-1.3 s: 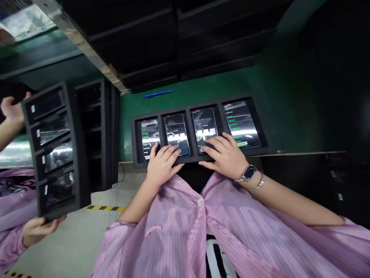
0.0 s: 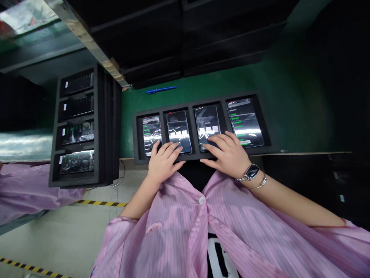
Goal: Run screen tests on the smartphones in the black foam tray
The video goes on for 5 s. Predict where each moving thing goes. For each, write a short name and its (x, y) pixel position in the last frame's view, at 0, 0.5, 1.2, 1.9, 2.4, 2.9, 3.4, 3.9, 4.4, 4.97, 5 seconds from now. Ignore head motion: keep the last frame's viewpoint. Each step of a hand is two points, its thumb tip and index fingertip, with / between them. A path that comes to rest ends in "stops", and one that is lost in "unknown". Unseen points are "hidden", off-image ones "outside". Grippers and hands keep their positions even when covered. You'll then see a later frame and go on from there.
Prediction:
left hand: (184, 161)/(183, 148) (186, 158)/(178, 141) (157, 154)/(143, 141) (165, 163)/(153, 149) (167, 163)/(157, 149) (166, 161)/(157, 149) (166, 159)/(157, 146) (166, 160)/(157, 147) (165, 147)/(157, 136) (174, 153)/(167, 139) (177, 154)/(170, 140)
right hand: (201, 159)/(204, 146) (201, 158)/(206, 140) (233, 151)/(243, 134) (228, 157)/(242, 142) (227, 157)/(241, 142) (227, 155)/(241, 142) (227, 152)/(239, 139) (226, 155)/(238, 140) (227, 156)/(238, 134) (208, 161)/(210, 143) (206, 162)/(207, 144)

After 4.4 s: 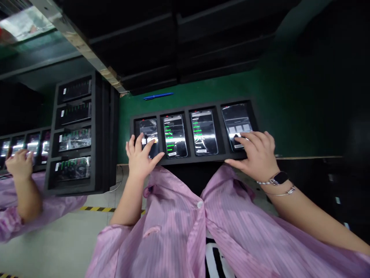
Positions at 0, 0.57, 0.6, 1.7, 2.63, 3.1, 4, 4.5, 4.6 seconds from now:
left hand: (163, 152)/(154, 141) (172, 158)/(165, 145) (174, 159)/(168, 146) (156, 155)/(146, 142) (158, 142)/(144, 126) (158, 143)/(148, 131) (157, 144)/(149, 134) (173, 163)/(167, 150) (174, 162)/(170, 152)
right hand: (223, 160)/(234, 139) (204, 166)/(206, 148) (203, 167)/(204, 149) (220, 153)/(226, 135) (224, 130)/(227, 122) (224, 128)/(227, 127) (231, 129)/(230, 130) (203, 166)/(205, 148) (201, 166)/(205, 147)

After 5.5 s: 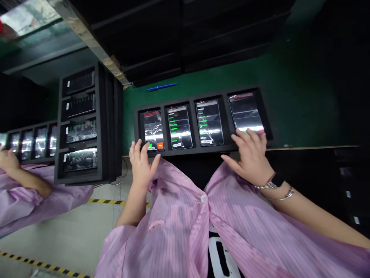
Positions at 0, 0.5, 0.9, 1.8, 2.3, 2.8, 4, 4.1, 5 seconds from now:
blue-edged smartphone: (246, 115) (246, 115) (246, 115) (246, 115) (282, 104) outside (345, 91) (347, 91) (283, 105)
left hand: (158, 154)/(150, 144) (178, 152)/(173, 140) (164, 152)/(155, 141) (139, 121)/(142, 124) (145, 124)/(142, 119) (145, 122)/(142, 117) (145, 121)/(141, 115) (145, 121)/(141, 115) (151, 123)/(148, 118)
right hand: (220, 156)/(229, 134) (205, 160)/(206, 141) (233, 154)/(241, 134) (244, 114)/(249, 114) unknown

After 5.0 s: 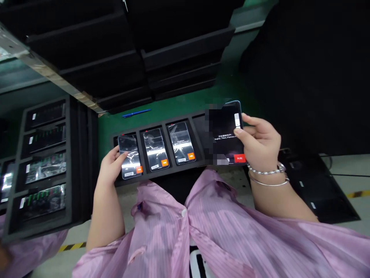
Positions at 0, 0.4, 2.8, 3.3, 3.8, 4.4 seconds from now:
blue-edged smartphone: (227, 134) (227, 135) (202, 139) stops
blue-edged smartphone: (182, 142) (182, 142) (182, 144) (201, 137) (237, 122) (223, 136)
blue-edged smartphone: (130, 155) (130, 156) (122, 161) stops
left hand: (129, 152)/(127, 145) (130, 152)/(127, 145) (126, 156)/(121, 155) (157, 141)/(146, 139) (154, 140)/(144, 134) (154, 140)/(144, 133)
right hand: (233, 130)/(240, 116) (234, 132)/(243, 117) (184, 143)/(189, 136) unknown

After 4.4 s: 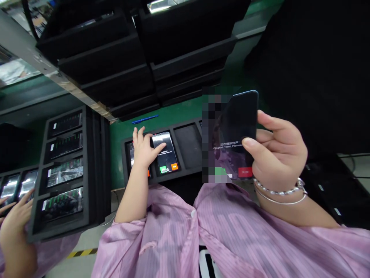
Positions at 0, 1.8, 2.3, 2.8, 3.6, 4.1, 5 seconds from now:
blue-edged smartphone: (234, 137) hidden hidden (193, 148) stops
left hand: (163, 144)/(153, 137) (158, 149)/(147, 134) (163, 177)/(160, 165) (142, 188)/(134, 178) (141, 185)/(131, 175) (173, 183)/(164, 168) (151, 173)/(138, 162)

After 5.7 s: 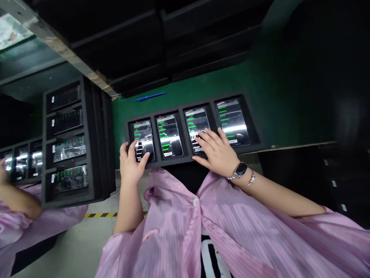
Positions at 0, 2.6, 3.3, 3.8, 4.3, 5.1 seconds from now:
left hand: (147, 152)/(136, 141) (160, 162)/(143, 153) (158, 163)/(144, 154) (146, 159)/(134, 151) (146, 156)/(138, 148) (132, 170)/(121, 160)

